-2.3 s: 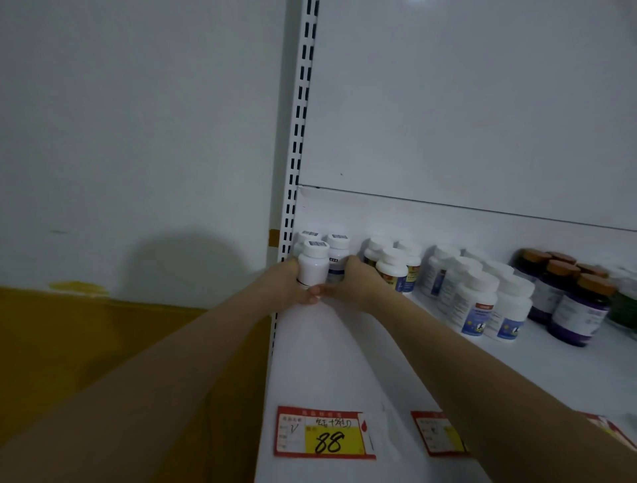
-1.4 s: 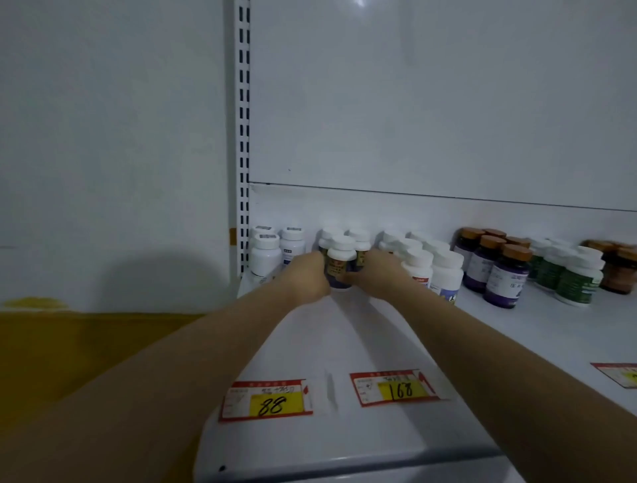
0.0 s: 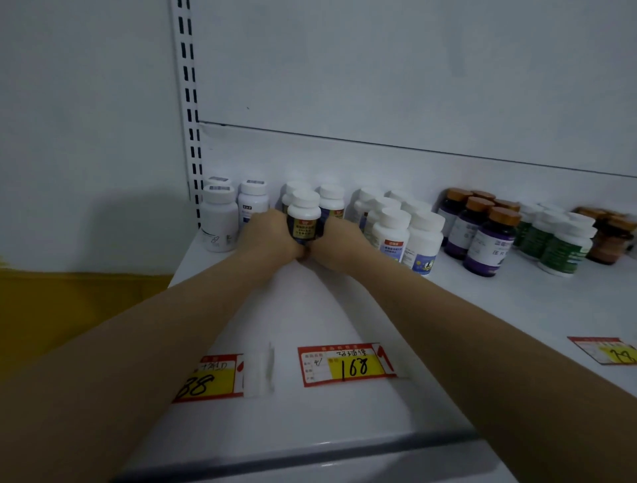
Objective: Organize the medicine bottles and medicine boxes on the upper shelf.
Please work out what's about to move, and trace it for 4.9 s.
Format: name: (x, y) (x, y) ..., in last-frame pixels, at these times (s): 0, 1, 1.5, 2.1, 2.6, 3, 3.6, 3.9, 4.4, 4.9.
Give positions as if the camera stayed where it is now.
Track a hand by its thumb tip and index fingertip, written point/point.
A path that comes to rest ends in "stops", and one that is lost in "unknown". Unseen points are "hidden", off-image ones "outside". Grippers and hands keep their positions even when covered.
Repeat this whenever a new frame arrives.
bunch of white bottles with navy and gold labels: (308, 212) (320, 219) stops
left hand: (304, 250)/(294, 240) (401, 268)/(391, 267) (412, 274)/(385, 249) (410, 278)/(380, 243) (410, 279)/(380, 243) (403, 278)/(379, 249) (414, 278)/(383, 242) (521, 261)/(492, 224) (512, 276)/(479, 250) (503, 277)/(471, 254)
right hand: (303, 249)/(309, 243) (435, 264)/(434, 253) (428, 272)/(421, 252) (424, 270)/(415, 249) (422, 272)/(416, 251) (421, 271)/(416, 249) (473, 285)/(472, 281) (543, 288)/(534, 274) (519, 276)/(500, 253) (515, 276)/(499, 257)

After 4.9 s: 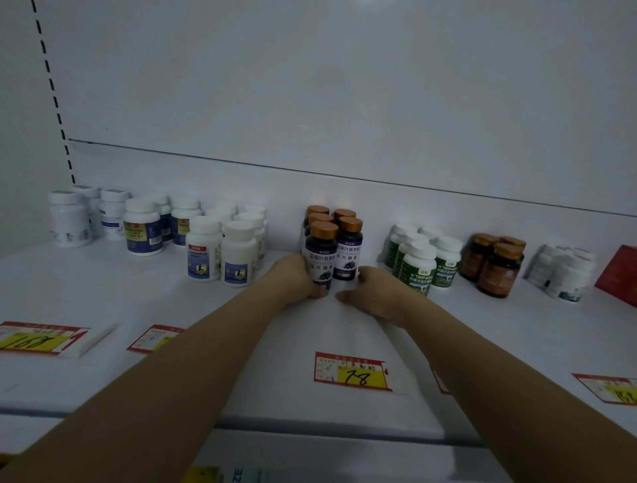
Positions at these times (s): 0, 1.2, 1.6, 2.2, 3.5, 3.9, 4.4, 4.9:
bunch of purple bottles with orange caps: (331, 248) (314, 245) stops
bunch of white bottles with green labels: (422, 259) (425, 262) (424, 261) (419, 262) (404, 260) stops
left hand: (330, 293)/(317, 270) (441, 305)/(417, 279) (438, 306)/(420, 283) (434, 307)/(416, 282) (455, 279)/(406, 213) (541, 308)/(490, 270) (521, 300)/(491, 278) (513, 299)/(484, 278)
right hand: (337, 292)/(343, 275) (460, 301)/(448, 278) (459, 300)/(448, 273) (454, 304)/(449, 269) (539, 311)/(530, 308) (541, 306)/(528, 289) (526, 298)/(512, 278) (521, 298)/(515, 274)

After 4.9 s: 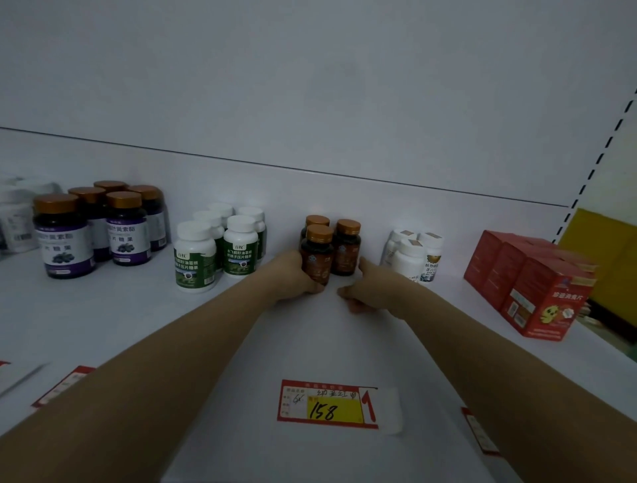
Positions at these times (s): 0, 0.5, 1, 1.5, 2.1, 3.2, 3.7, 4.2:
bunch of red medicine boxes: (532, 284) (532, 284) (532, 284) (532, 284) (532, 284) (520, 278) (514, 282) (512, 280)
left hand: (327, 290)/(314, 266) (325, 283)/(277, 232) (425, 301)/(389, 269) (421, 296)/(392, 270) (447, 292)/(383, 233) (570, 342)/(535, 304) (563, 342)/(525, 301) (578, 347)/(512, 301)
right hand: (337, 289)/(353, 262) (368, 296)/(372, 293) (436, 298)/(430, 280) (431, 292)/(430, 270) (491, 287)/(481, 279) (577, 308)/(557, 295) (568, 306)/(555, 297) (562, 302)/(551, 302)

